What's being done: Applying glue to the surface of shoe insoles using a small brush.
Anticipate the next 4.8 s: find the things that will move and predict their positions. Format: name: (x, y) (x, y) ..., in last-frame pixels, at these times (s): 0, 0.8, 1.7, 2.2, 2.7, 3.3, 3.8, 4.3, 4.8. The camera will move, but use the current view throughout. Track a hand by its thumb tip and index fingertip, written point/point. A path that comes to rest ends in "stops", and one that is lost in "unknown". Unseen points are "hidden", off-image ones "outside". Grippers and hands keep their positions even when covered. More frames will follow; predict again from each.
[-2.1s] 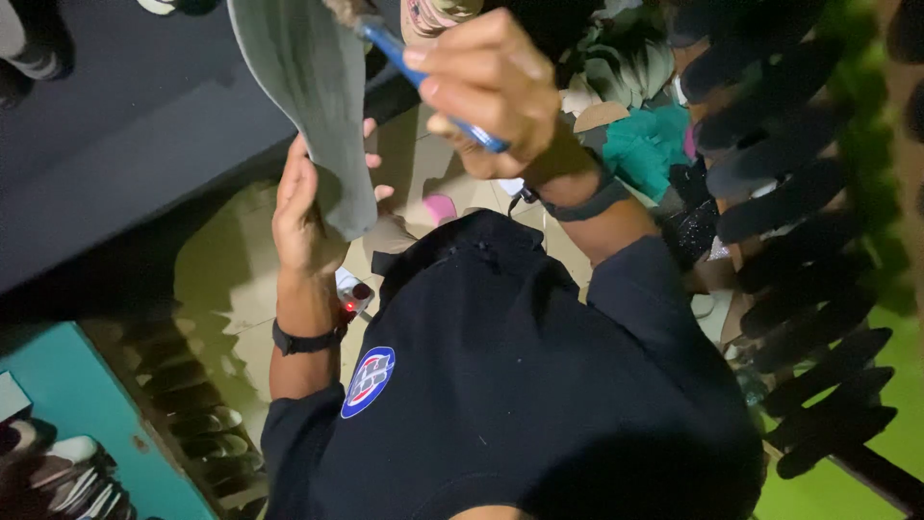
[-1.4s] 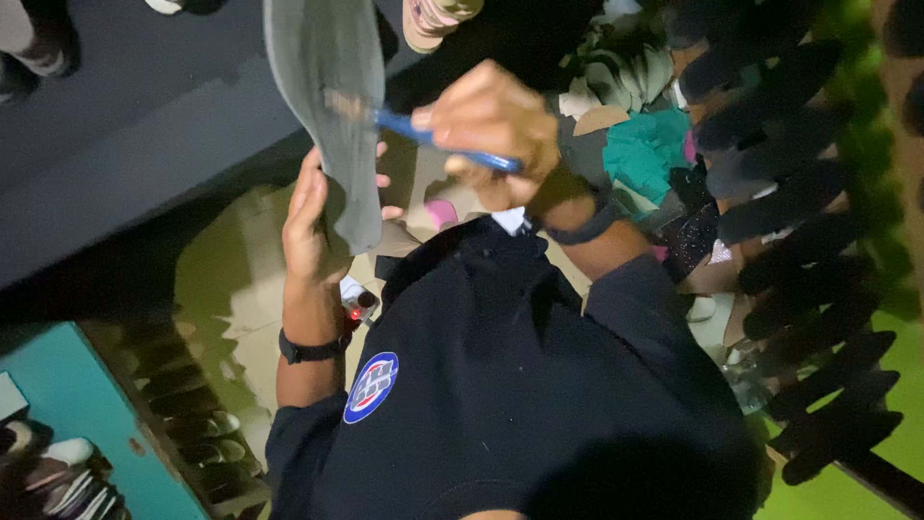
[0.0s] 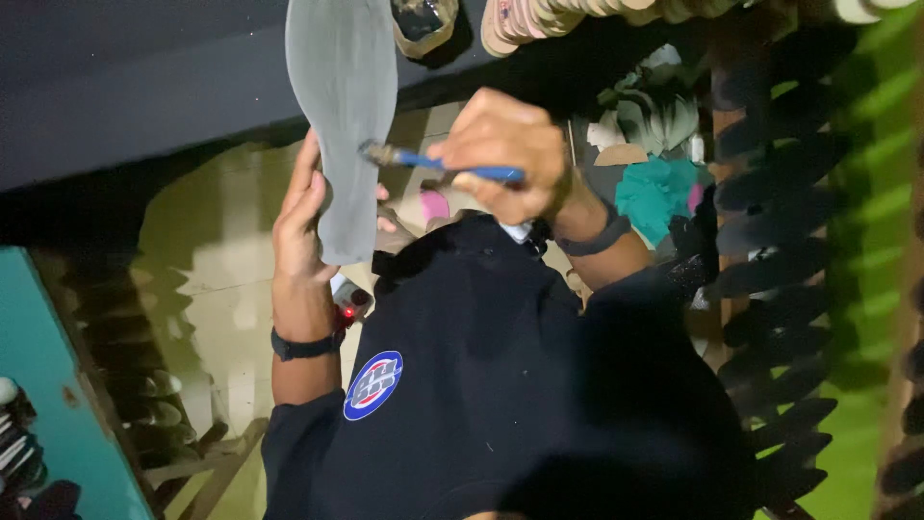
blue-handled glue brush: (436, 163) (338, 175) (681, 2) (572, 51) (589, 88) (289, 231) stops
gray insole: (346, 108) (249, 116) (256, 78) (188, 142) (163, 215) outside outside outside outside
left hand: (316, 171)/(320, 116) (242, 169)/(233, 112) (252, 133)/(245, 88) (214, 203)/(207, 160) (195, 260)/(192, 220) (49, 341)/(40, 314) outside outside outside
right hand: (456, 186)/(451, 166) (371, 203)/(364, 176) (706, 10)/outside (584, 73)/(579, 66) (621, 64)/(626, 56) (167, 322)/(135, 304) outside outside outside

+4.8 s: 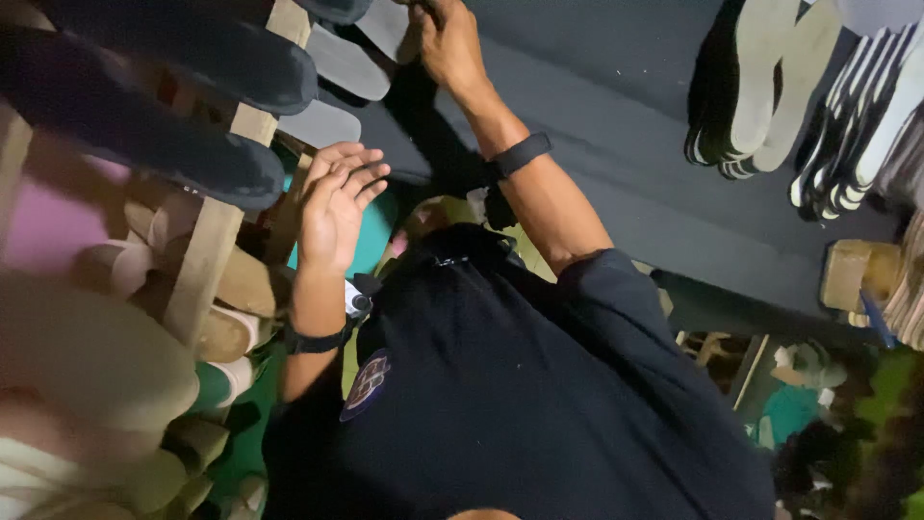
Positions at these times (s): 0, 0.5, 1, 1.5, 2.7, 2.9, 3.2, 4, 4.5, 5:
gray insole: (387, 22) (389, 37) (411, 61) hidden hidden hidden hidden hidden hidden hidden
gray insole: outside outside outside outside outside outside outside (771, 201) (779, 197) (670, 219)
left hand: (342, 170)/(355, 147) (334, 173)/(351, 157) (378, 207)/(393, 196) (530, 251)/(542, 240) outside outside outside outside outside (869, 442)/(886, 436)
right hand: (421, 8)/outside (418, 50)/(420, 17) (464, 152)/(467, 104) (715, 340)/(732, 306) outside outside outside outside outside outside

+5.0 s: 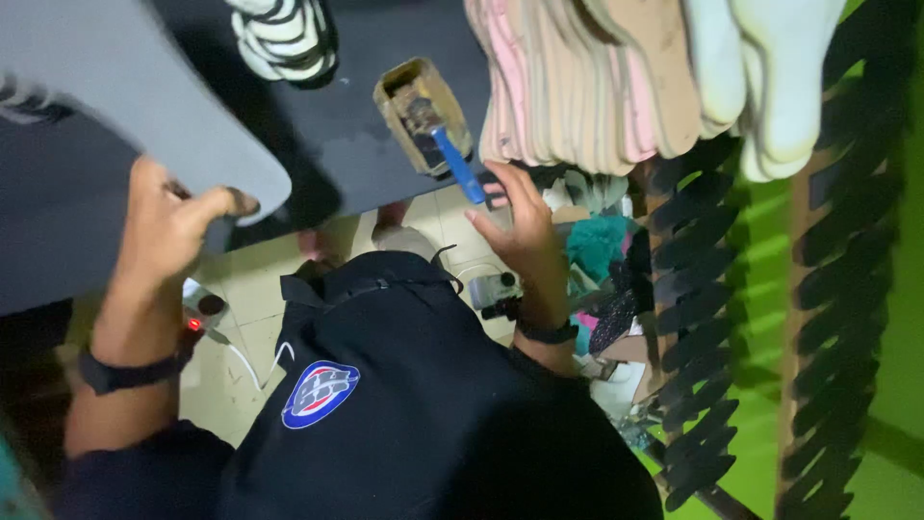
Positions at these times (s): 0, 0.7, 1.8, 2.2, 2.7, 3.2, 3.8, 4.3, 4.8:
blue-handled glue brush: (446, 149) (447, 133) (110, 247) (122, 197) (149, 196) (153, 227) (202, 257) (405, 136) (381, 122)
gray insole: (130, 79) (70, 189) (194, 200) (206, 211) (190, 215) (174, 202) (155, 206) (197, 217) (220, 201)
left hand: (235, 202)/(246, 184) (222, 258)/(232, 219) (106, 185)/(180, 159) (126, 193)/(228, 175) (96, 188)/(224, 174) (65, 179)/(204, 156) (39, 191)/(178, 147) (118, 171)/(228, 162) (166, 181)/(254, 189)
right hand: (472, 213)/(486, 164) (477, 137)/(482, 124) (251, 258)/(247, 238) (268, 227)/(266, 204) (266, 226)/(265, 205) (252, 251)/(243, 229) (296, 271)/(285, 255) (408, 138)/(420, 131) (377, 122)/(385, 113)

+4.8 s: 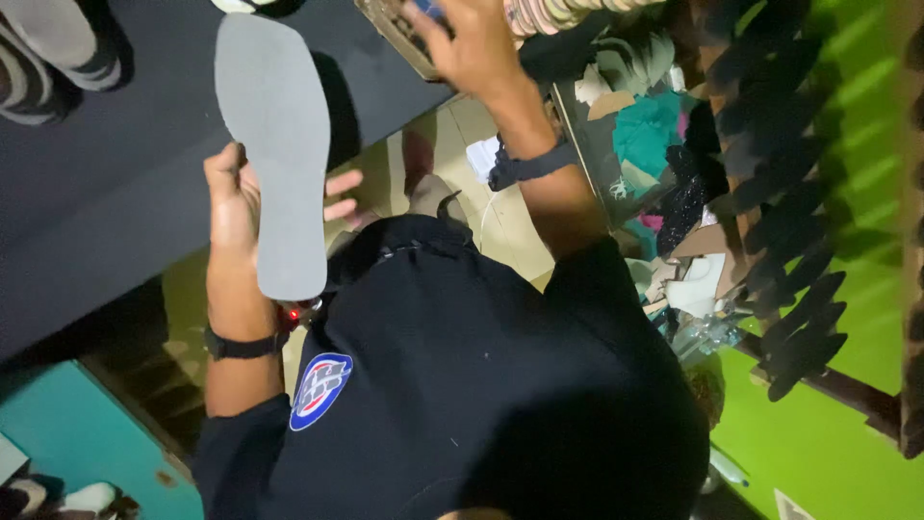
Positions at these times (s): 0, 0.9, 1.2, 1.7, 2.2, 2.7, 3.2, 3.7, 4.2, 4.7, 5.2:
blue-handled glue brush: (423, 7) (493, 73) (395, 111) (409, 12) (393, 108) (415, 139) (430, 176) (426, 196) (429, 208) (410, 220) (440, 86)
gray insole: (282, 152) (279, 109) (266, 106) (252, 118) (224, 112) (235, 106) (234, 107) (228, 117) (209, 127) (245, 125) (209, 120)
left hand: (227, 143)/(309, 131) (226, 125)/(286, 87) (215, 124)/(268, 87) (207, 139)/(271, 106) (179, 141)/(238, 96) (205, 141)/(217, 84) (202, 140)/(214, 84) (186, 135)/(196, 82) (148, 141)/(160, 89) (188, 139)/(202, 96) (197, 169)/(206, 125)
right hand: (413, 13)/outside (480, 108)/(477, 79) (354, 183)/(345, 161) (313, 104)/(311, 77) (330, 187)/(322, 164) (353, 199)/(344, 184) (364, 227)/(356, 213) (359, 253)/(351, 236) (367, 266)/(357, 247) (384, 254)/(372, 233) (442, 88)/(437, 65)

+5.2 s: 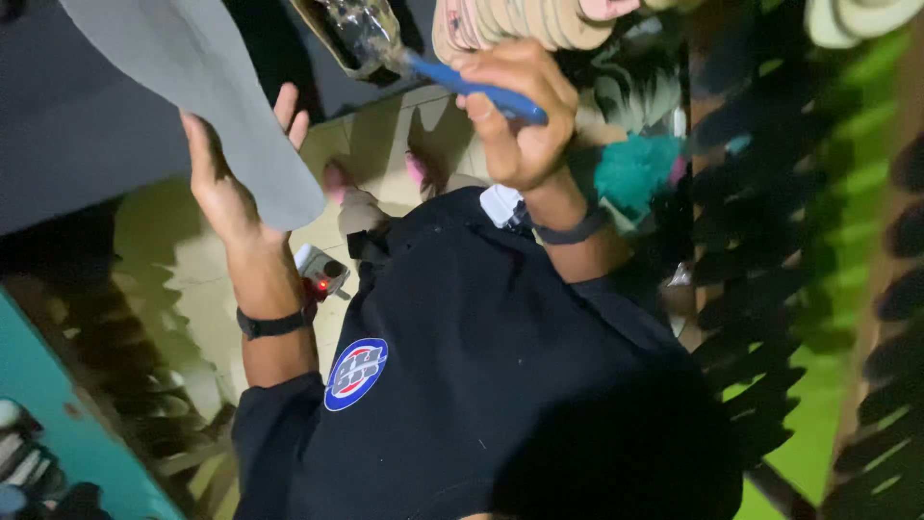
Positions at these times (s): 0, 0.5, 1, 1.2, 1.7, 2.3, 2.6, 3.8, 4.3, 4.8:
blue-handled glue brush: (450, 79) (445, 17) outside (663, 57) stops
gray insole: (205, 72) (186, 139) (183, 188) (170, 235) (142, 247) (36, 432) outside hidden hidden hidden
left hand: (182, 124)/(200, 76) (199, 199)/(193, 157) (193, 244)/(188, 195) (178, 280)/(163, 235) (164, 289)/(150, 245) (57, 470)/(52, 429) outside outside outside outside
right hand: (472, 96)/(471, 72) (452, 38)/(440, 9) (552, 29)/(546, 2) (592, 14)/outside (335, 213)/(315, 209) (167, 404)/(163, 400) outside unknown

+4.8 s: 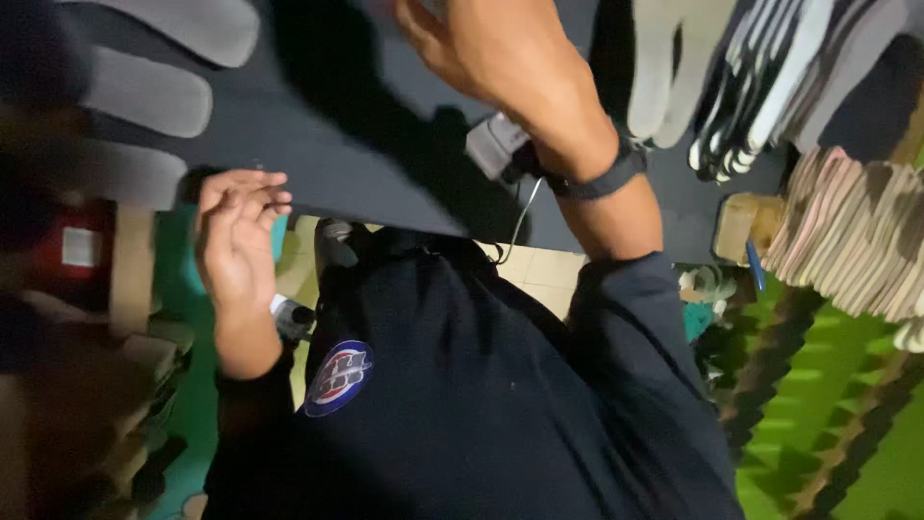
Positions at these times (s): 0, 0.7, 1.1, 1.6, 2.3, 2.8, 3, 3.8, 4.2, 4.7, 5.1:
blue-handled glue brush: (752, 257) (752, 257) (752, 257) (666, 281) (648, 259) (638, 259) (638, 260) (634, 259) (651, 243) (665, 233) (701, 224)
gray insole: (845, 72) (845, 72) (845, 72) (845, 72) (845, 72) (753, 108) (743, 104) (761, 117) (776, 145) (736, 208) (687, 214)
left hand: (234, 199)/(250, 181) (524, 227)/(533, 223) (662, 310)/(668, 303) (796, 338)/(797, 334) (845, 200)/(842, 188) (828, 164)/(810, 163) (812, 157)/(794, 158) (848, 181)/(846, 180) (860, 230)/(873, 225) (756, 325)/(790, 316) (702, 339)/(761, 272)

